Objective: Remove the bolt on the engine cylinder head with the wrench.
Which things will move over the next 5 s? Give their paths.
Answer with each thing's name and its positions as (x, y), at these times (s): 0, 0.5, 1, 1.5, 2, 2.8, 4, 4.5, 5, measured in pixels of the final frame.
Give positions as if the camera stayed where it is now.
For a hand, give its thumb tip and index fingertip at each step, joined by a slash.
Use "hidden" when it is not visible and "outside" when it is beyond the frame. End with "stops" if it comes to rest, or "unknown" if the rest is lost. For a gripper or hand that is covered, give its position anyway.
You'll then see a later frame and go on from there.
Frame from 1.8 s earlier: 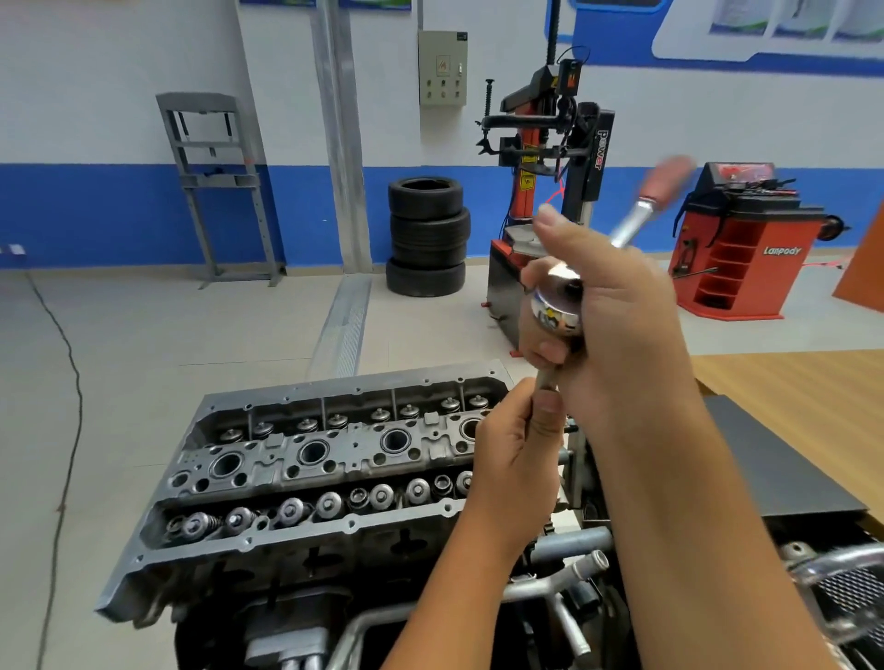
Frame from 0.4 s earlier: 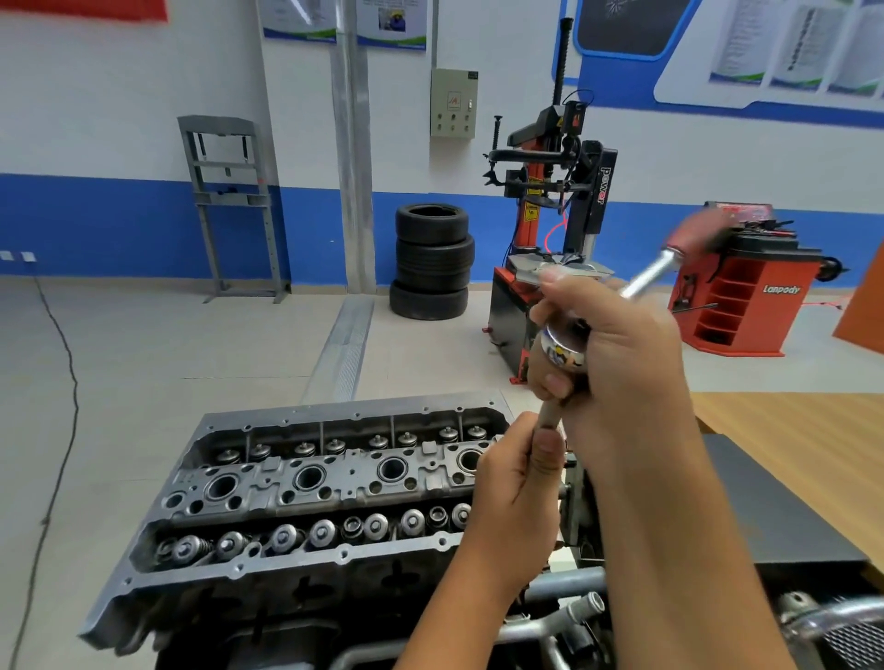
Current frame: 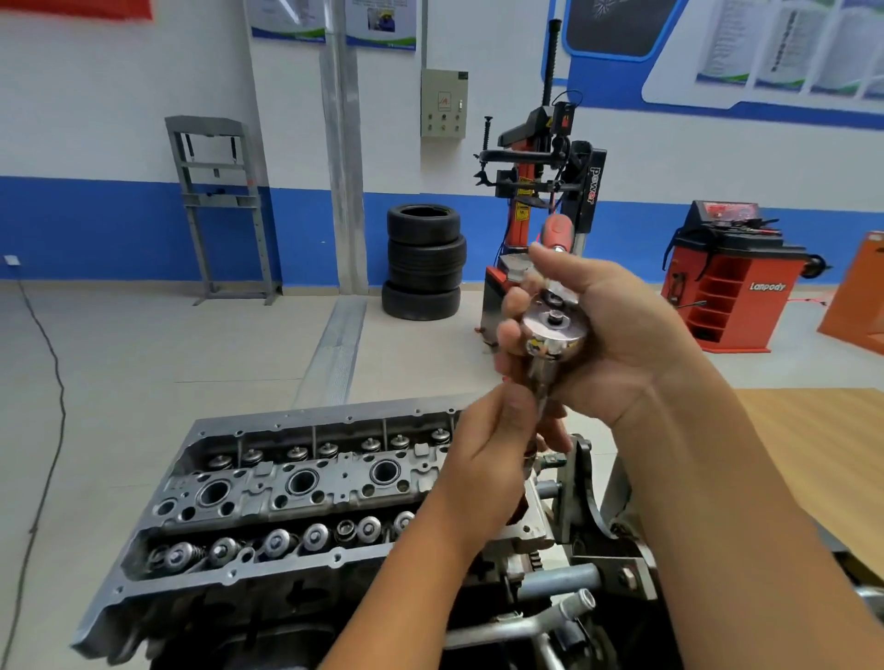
red-handled ratchet wrench with extension and socket: (554, 321) (550, 331) (557, 330) (539, 340) (548, 345) (534, 343) (554, 333) (529, 335) (528, 327)
left hand: (526, 385)/(556, 430) (552, 375)/(554, 432) (560, 390)/(543, 444) (550, 387)/(534, 445) (545, 393)/(565, 434) (541, 409)/(557, 437) (570, 416)/(526, 465) (556, 428)/(524, 469) (548, 437)/(526, 473)
right hand: (516, 247)/(517, 282) (514, 247)/(522, 278) (498, 261)/(516, 276) (488, 272)/(511, 291) (523, 261)/(534, 295) (504, 264)/(518, 284) (504, 272)/(523, 288) (496, 268)/(510, 287) (517, 257)/(518, 281)

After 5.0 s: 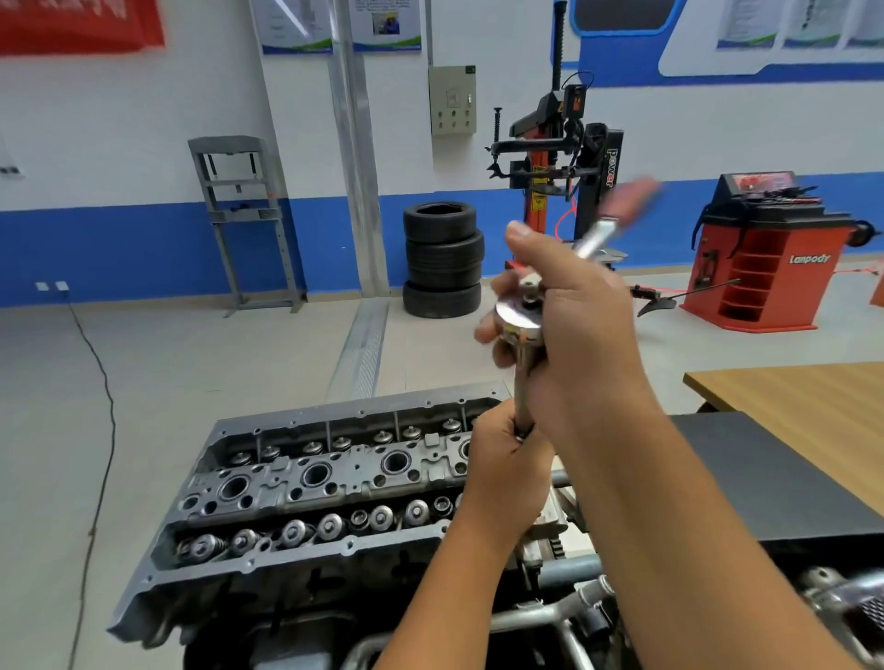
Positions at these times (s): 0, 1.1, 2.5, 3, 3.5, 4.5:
red-handled ratchet wrench with extension and socket: (524, 309) (542, 318) (572, 309) (583, 316) (632, 308) (622, 296)
left hand: (556, 422)/(532, 459) (464, 456)/(466, 429) (553, 412)/(551, 439) (554, 413)/(549, 447) (566, 401)/(556, 444) (572, 314)/(618, 368)
right hand: (503, 237)/(508, 262) (527, 290)/(529, 281) (488, 302)/(488, 308) (496, 300)/(495, 305) (595, 289)/(579, 284) (668, 245)/(568, 263)

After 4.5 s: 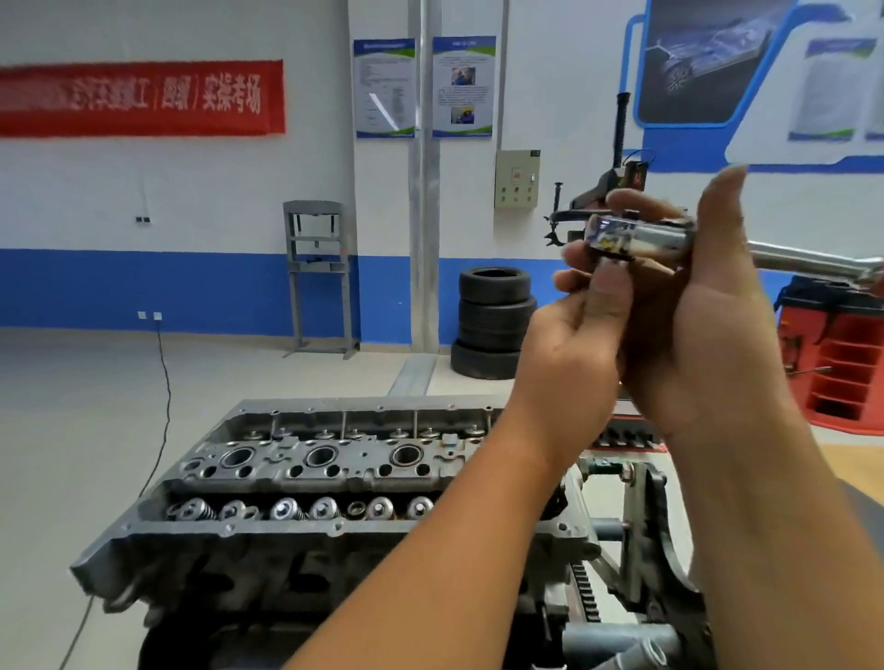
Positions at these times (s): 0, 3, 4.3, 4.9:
red-handled ratchet wrench with extension and socket: (670, 244) (653, 251) (630, 241) (640, 246)
left hand: (612, 272)/(666, 333) (623, 287)/(637, 293) (619, 306)/(647, 304) (620, 315)/(625, 349)

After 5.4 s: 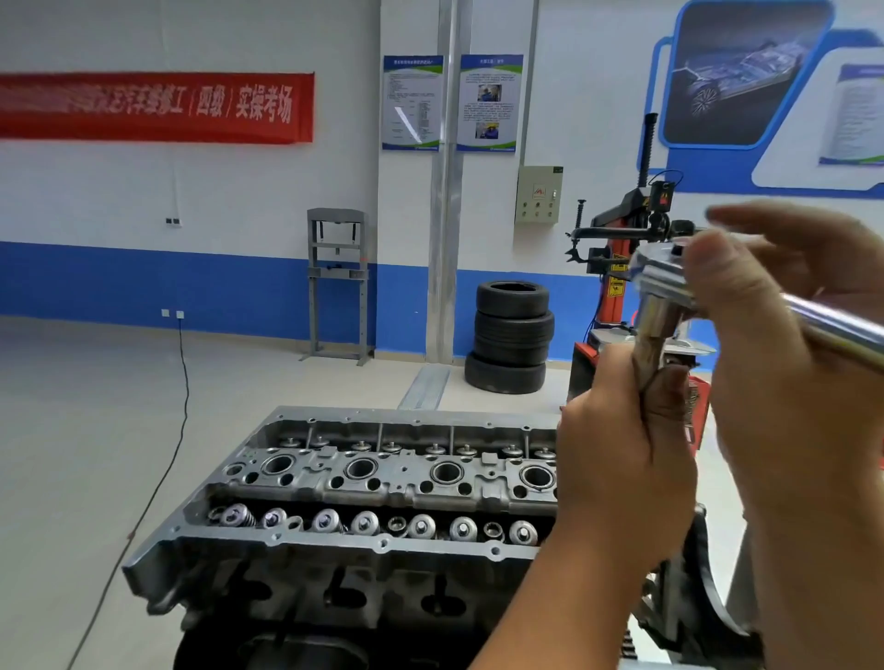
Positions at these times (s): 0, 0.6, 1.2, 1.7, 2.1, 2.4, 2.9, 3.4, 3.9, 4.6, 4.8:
red-handled ratchet wrench with extension and socket: (674, 282) (750, 298) (706, 295) (764, 282) (702, 276) (726, 289) (685, 272) (690, 270) (673, 269) (684, 264) (751, 271)
left hand: (678, 353)/(660, 390) (672, 366)/(681, 393) (666, 390)/(672, 406) (659, 376)/(667, 439) (671, 386)/(637, 450) (644, 394)/(644, 459) (672, 388)/(652, 451) (656, 397)/(654, 451) (662, 429)/(682, 435) (645, 396)/(653, 448) (645, 402)/(660, 444)
right hand: (731, 212)/(738, 203) (678, 251)/(661, 231) (610, 246)/(638, 235) (669, 240)/(659, 251) (696, 239)/(647, 239) (658, 236)/(668, 244) (667, 254)/(652, 243) (693, 258)/(652, 243) (677, 254)/(634, 249) (685, 239)/(642, 241) (641, 239)/(638, 256)

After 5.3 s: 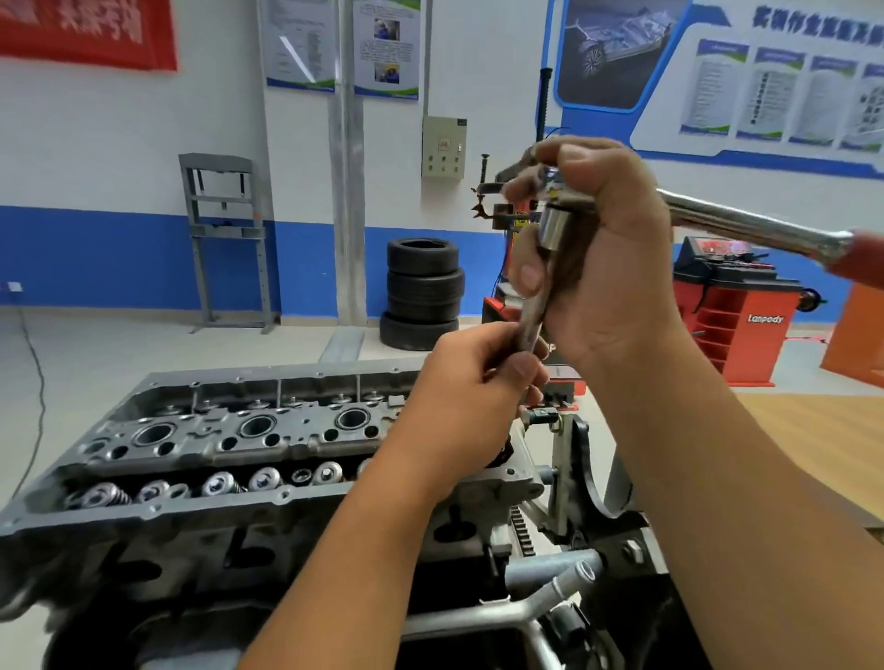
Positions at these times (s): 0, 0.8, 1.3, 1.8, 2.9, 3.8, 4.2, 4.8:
red-handled ratchet wrench with extension and socket: (572, 198) (513, 197) (547, 196) (533, 196) (572, 190) (518, 203) (569, 205) (522, 210)
left hand: (522, 356)/(547, 358) (505, 369)/(526, 356) (511, 375)/(533, 363) (504, 386)/(527, 372) (522, 392)/(523, 378) (517, 373)/(526, 370) (520, 382)/(538, 373) (520, 379)/(530, 368)
right hand: (553, 173)/(526, 175) (499, 191)/(480, 171) (538, 188)/(509, 168) (526, 185)/(485, 167) (583, 170)/(538, 162) (494, 194)/(479, 181) (539, 189)/(537, 177) (501, 180)/(493, 180)

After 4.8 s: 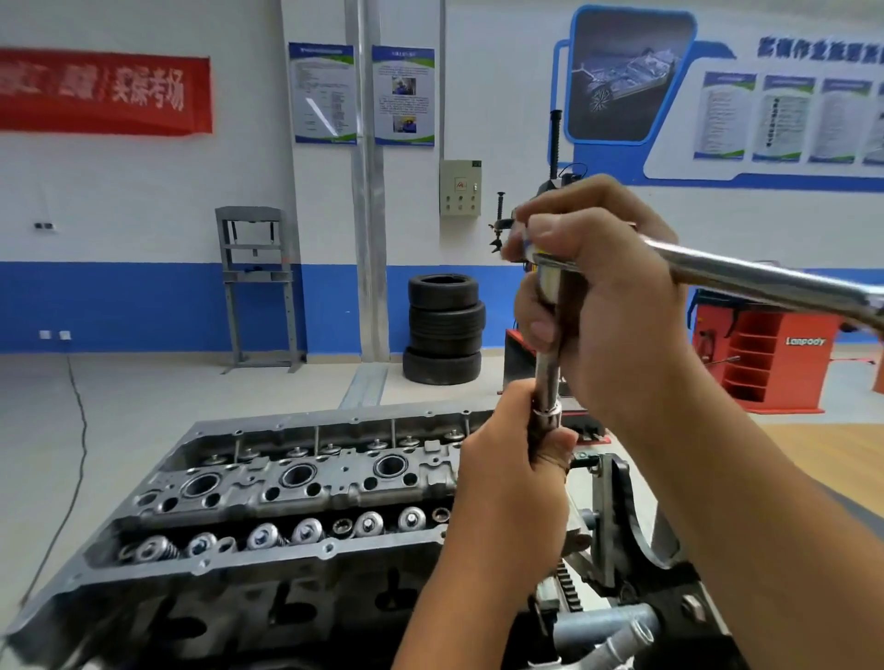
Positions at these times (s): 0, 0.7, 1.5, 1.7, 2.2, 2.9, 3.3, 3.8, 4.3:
red-handled ratchet wrench with extension and socket: (557, 261) (607, 244) (591, 248) (623, 240) (617, 242) (593, 248) (597, 244) stops
left hand: (561, 424)/(571, 413) (556, 433)/(572, 419) (565, 427)/(569, 419) (564, 430)/(571, 424) (560, 430)/(573, 412) (561, 439)/(562, 438) (564, 444)/(563, 451) (551, 427)/(571, 427) (563, 427)/(573, 413)
right hand: (537, 237)/(529, 237) (610, 224)/(572, 222) (571, 235)/(553, 228) (627, 217)/(591, 218) (618, 220)/(582, 218) (582, 227)/(566, 227) (583, 228)/(564, 226) (618, 215)/(557, 210) (601, 216)/(554, 215)

